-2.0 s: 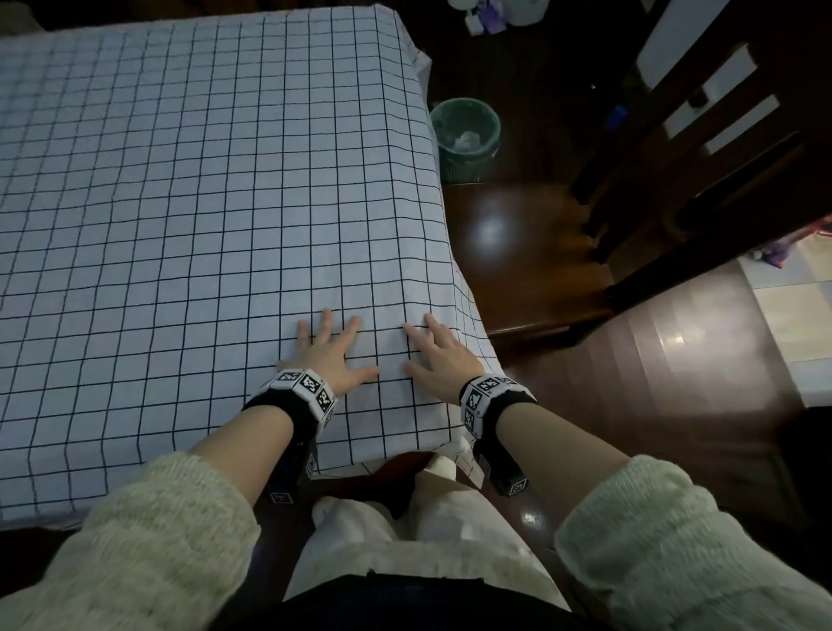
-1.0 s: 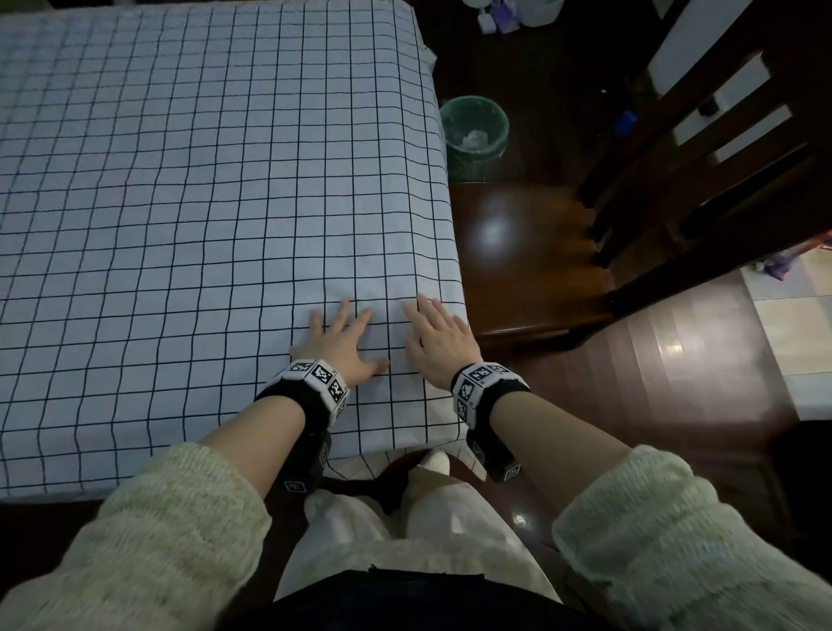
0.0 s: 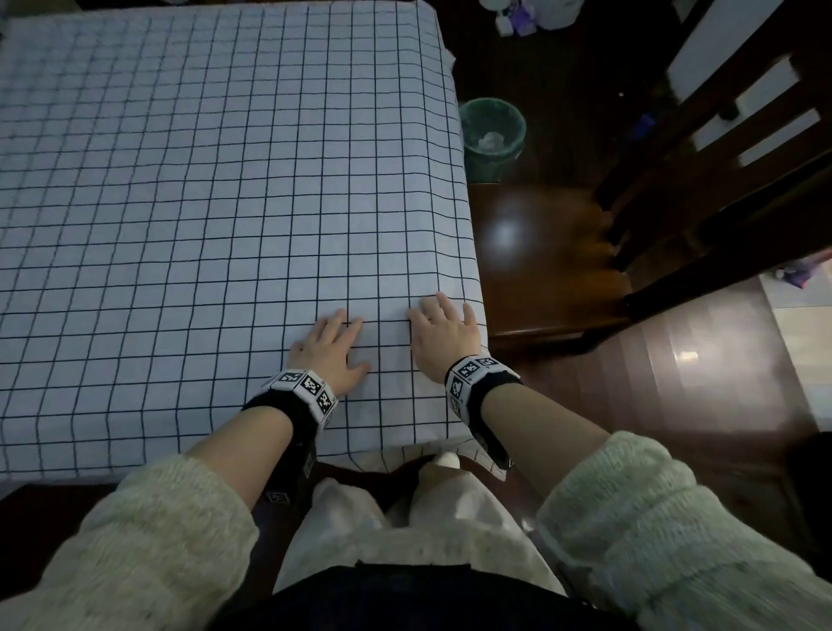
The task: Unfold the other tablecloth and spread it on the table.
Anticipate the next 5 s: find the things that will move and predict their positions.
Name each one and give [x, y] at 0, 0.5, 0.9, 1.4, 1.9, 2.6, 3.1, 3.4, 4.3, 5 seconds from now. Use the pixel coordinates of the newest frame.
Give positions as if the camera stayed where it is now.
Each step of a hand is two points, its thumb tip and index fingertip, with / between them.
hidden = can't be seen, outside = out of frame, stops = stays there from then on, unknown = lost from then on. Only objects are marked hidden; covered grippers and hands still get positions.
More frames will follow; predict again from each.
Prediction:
white grid-patterned tablecloth: [241, 234] [241, 234] [241, 234] [241, 234] [241, 234] [241, 234] [241, 234] outside outside outside
left hand: [370, 360]/[358, 315] [273, 357]/[275, 312] [183, 361]/[198, 332] [46, 522]/[53, 488] outside outside outside outside outside outside
right hand: [415, 332]/[410, 306] [320, 334]/[320, 310] [253, 344]/[257, 314] [123, 456]/[112, 426] outside outside outside outside outside outside

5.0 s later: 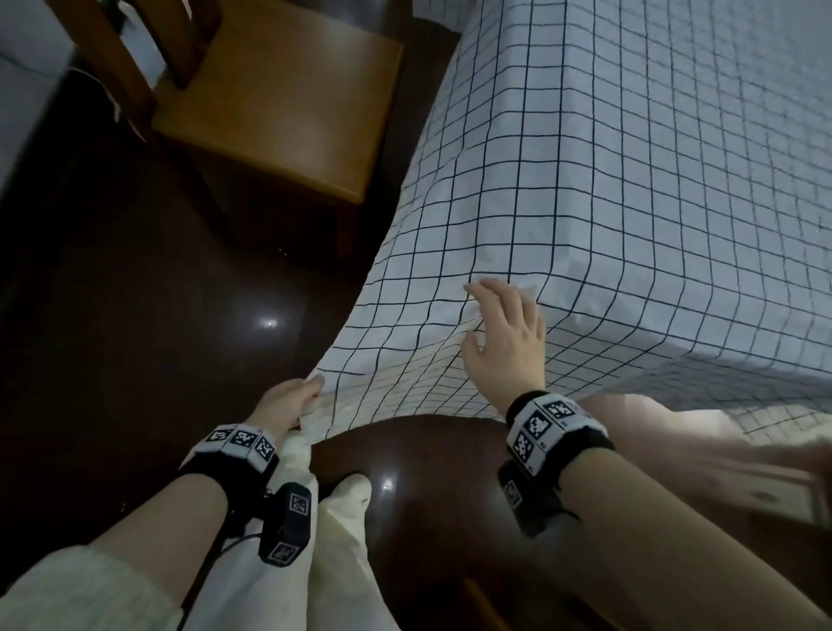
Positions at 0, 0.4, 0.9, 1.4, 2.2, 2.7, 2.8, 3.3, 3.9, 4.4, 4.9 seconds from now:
white grid-patterned tablecloth: [611, 221] [595, 211] [573, 209] [580, 211] [589, 210] [628, 185] [629, 187] [620, 202] [609, 199] [610, 201] [600, 202]
left hand: [324, 376]/[324, 391] [306, 376]/[310, 382] [303, 371]/[307, 382] [303, 362]/[304, 377] [346, 333]/[325, 313] [478, 301]/[472, 304] [459, 304]/[459, 309] [404, 327]/[404, 327] [456, 308]/[450, 285] [413, 314]/[417, 309] [366, 312]/[366, 311]
right hand: [472, 332]/[471, 287] [495, 315]/[476, 270] [499, 310]/[491, 268] [516, 296]/[505, 272] [502, 286]/[503, 291] [502, 284]/[507, 291] [501, 284]/[507, 290] [489, 293]/[483, 290] [466, 289]/[489, 304] [482, 286]/[494, 300] [478, 296]/[478, 306]

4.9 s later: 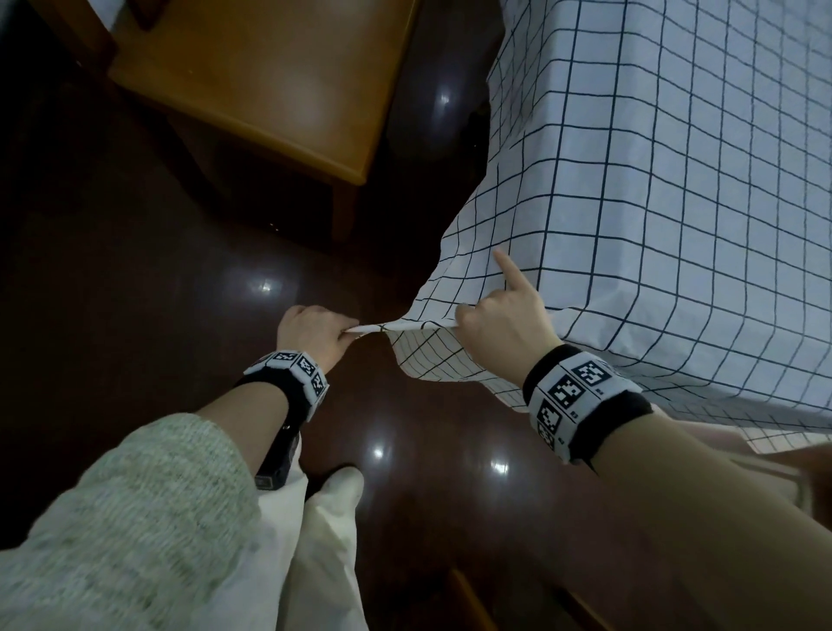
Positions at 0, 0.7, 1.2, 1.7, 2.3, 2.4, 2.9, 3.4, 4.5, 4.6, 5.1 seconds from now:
white grid-patterned tablecloth: [657, 219] [636, 195] [655, 187] [663, 187] [678, 191] [683, 186] [674, 203] [656, 218] [645, 243] [650, 244] [695, 222]
left hand: [361, 324]/[361, 319] [353, 266]/[340, 252] [431, 304]/[443, 281] [423, 294]/[411, 300] [407, 237]/[409, 238] [399, 237]/[401, 238] [424, 287]/[434, 270] [401, 279]/[398, 291] [433, 274]/[448, 262] [438, 266]/[444, 270] [422, 253]/[427, 262]
right hand: [494, 321]/[495, 339] [478, 263]/[479, 267] [433, 282]/[434, 277] [492, 293]/[492, 307] [494, 281]/[481, 272] [484, 281]/[477, 288] [472, 290]/[466, 284] [451, 289]/[447, 296] [470, 274]/[463, 267] [471, 275]/[466, 269] [525, 344]/[517, 328]

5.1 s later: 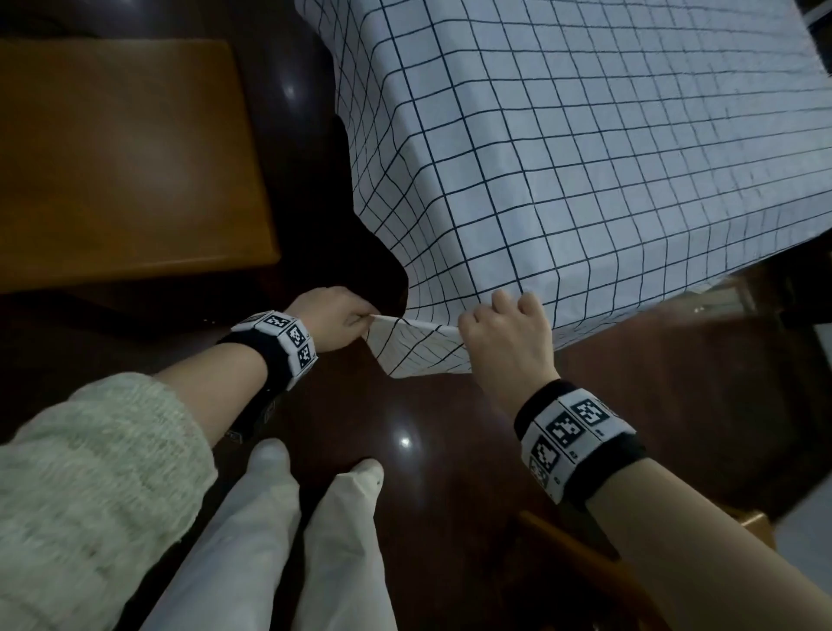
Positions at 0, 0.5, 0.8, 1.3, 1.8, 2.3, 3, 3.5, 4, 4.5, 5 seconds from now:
white grid-patterned tablecloth: [572, 156] [562, 160] [561, 164] [554, 167] [553, 161] [551, 163] [557, 139] stops
left hand: [371, 316]/[378, 317] [453, 335]/[456, 310] [450, 327]/[444, 327] [328, 306]/[327, 308] [280, 310]/[271, 308] [316, 323]/[312, 313] [385, 375]/[389, 363] [567, 443]/[560, 434] [732, 400]/[717, 394] [813, 332]/[796, 331] outside
right hand: [496, 361]/[484, 355] [486, 350]/[485, 344] [492, 345]/[488, 343] [492, 342]/[486, 340] [490, 344]/[487, 343] [499, 322]/[473, 312] [469, 428]/[454, 427] [637, 491]/[613, 489] [757, 461]/[728, 457] [810, 383]/[784, 379] outside

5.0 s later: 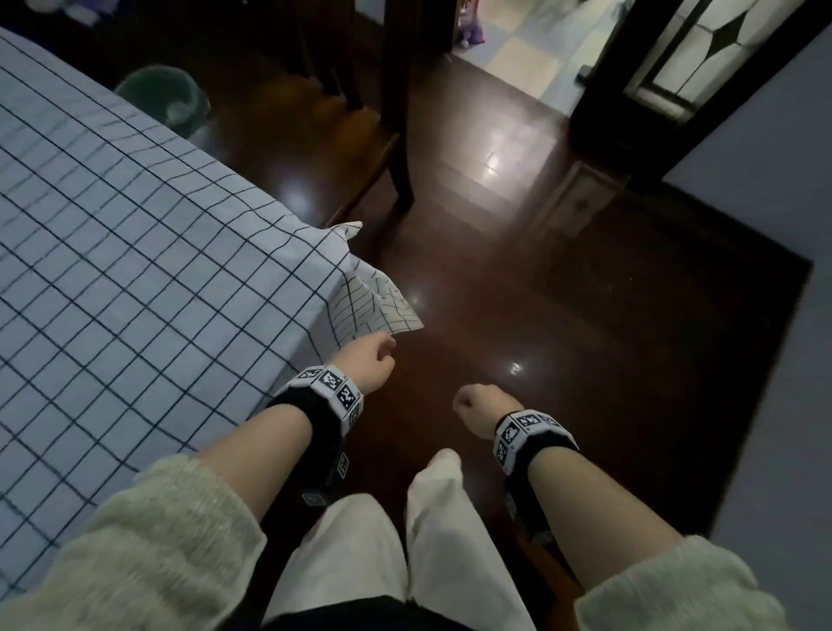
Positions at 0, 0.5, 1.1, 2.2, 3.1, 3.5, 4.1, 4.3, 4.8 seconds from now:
white grid-patterned tablecloth: [143, 306] [143, 306] [143, 306] [218, 348] [231, 357] [211, 362] [118, 395] [94, 387] [91, 378]
left hand: [390, 355]/[396, 342] [384, 310]/[383, 308] [399, 315]/[389, 317] [453, 292]/[420, 308] [466, 300]/[437, 305] [445, 308]/[421, 310] [375, 282]/[332, 262] [365, 288]/[322, 243] [344, 301]/[305, 245]
right hand: [463, 403]/[453, 409] [380, 260]/[384, 268] [370, 274]/[362, 261] [453, 291]/[452, 290] [420, 272]/[419, 290] [427, 250]/[418, 268] [413, 233]/[410, 241] [404, 240]/[408, 255] [403, 226]/[404, 236]

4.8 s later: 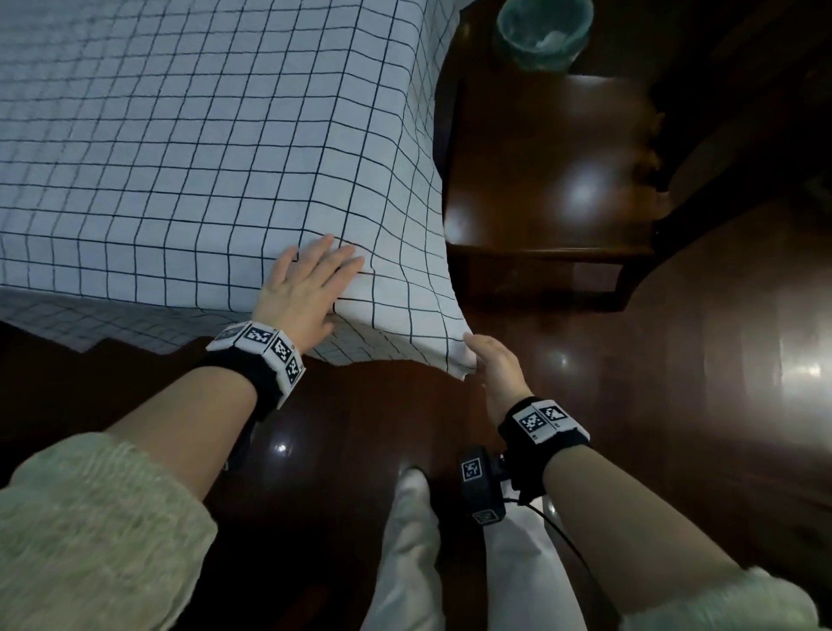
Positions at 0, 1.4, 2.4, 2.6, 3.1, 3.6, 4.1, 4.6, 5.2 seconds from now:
white grid-patterned tablecloth: [234, 169] [242, 165] [213, 171] [216, 180] [219, 185] [216, 168] [236, 145] [188, 126] [23, 134]
left hand: [331, 322]/[354, 251] [349, 307]/[358, 294] [357, 297]/[353, 294] [355, 294]/[354, 299] [356, 298]/[353, 303] [364, 292]/[348, 301] [365, 282]/[357, 277] [353, 281]/[359, 273] [212, 394]/[230, 385]
right hand: [460, 334]/[456, 341] [469, 330]/[482, 318] [375, 293]/[388, 304] [404, 298]/[409, 309] [446, 293]/[440, 300] [497, 275]/[485, 281] [505, 309]/[504, 316] [475, 346]/[465, 354] [311, 385]/[323, 387]

